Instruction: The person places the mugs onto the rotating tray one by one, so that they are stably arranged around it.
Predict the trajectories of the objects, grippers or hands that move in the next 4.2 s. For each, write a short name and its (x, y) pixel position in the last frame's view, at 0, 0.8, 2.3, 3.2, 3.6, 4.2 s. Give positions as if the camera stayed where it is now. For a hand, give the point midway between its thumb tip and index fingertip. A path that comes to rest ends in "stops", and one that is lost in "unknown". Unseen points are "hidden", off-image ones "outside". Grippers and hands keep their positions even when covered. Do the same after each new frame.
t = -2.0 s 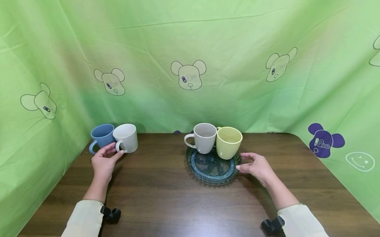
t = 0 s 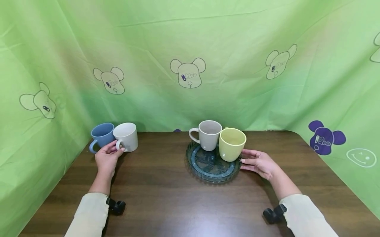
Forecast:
white mug: (126, 137) (127, 138) (139, 139) (148, 139) (151, 138) (156, 137)
left hand: (131, 145) (133, 149) (142, 153) (149, 153) (151, 152) (156, 151)

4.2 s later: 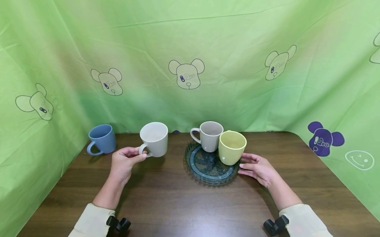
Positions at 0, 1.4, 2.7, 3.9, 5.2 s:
white mug: (154, 139) (170, 138) (186, 139) (195, 143) (195, 144)
left hand: (154, 153) (168, 149) (185, 149) (199, 156) (196, 154)

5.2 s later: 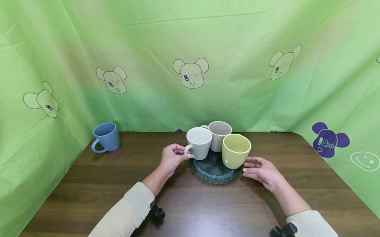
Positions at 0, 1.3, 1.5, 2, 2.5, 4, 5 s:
left hand: (199, 153) (190, 145) (189, 146) (182, 148) (176, 148) (154, 151) (145, 152)
right hand: (255, 164) (257, 157) (257, 156) (256, 157) (258, 159) (254, 164) (254, 163)

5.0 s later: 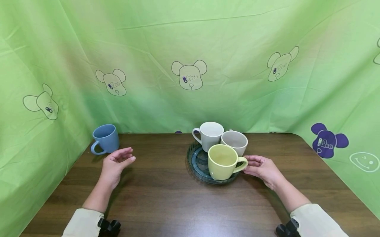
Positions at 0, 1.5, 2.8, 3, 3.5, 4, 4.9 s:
left hand: (144, 153) (115, 151) (105, 147) (106, 147) (105, 148) (106, 148) (109, 149)

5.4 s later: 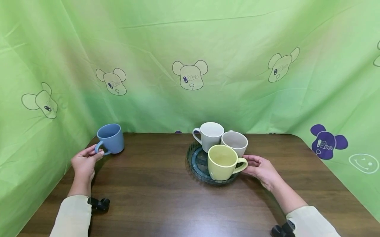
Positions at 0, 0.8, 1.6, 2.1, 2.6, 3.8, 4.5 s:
blue mug: (111, 139) (116, 140) (123, 140) (127, 139) (132, 138) (146, 138) (157, 139)
left hand: (111, 148) (115, 150) (121, 149) (124, 149) (128, 147) (141, 149) (151, 149)

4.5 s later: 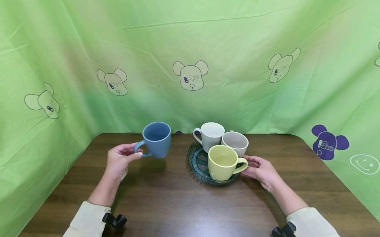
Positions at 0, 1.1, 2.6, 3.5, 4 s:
blue mug: (157, 140) (176, 142) (199, 146) (199, 149) (199, 149)
left hand: (151, 149) (170, 151) (200, 159) (207, 168) (205, 167)

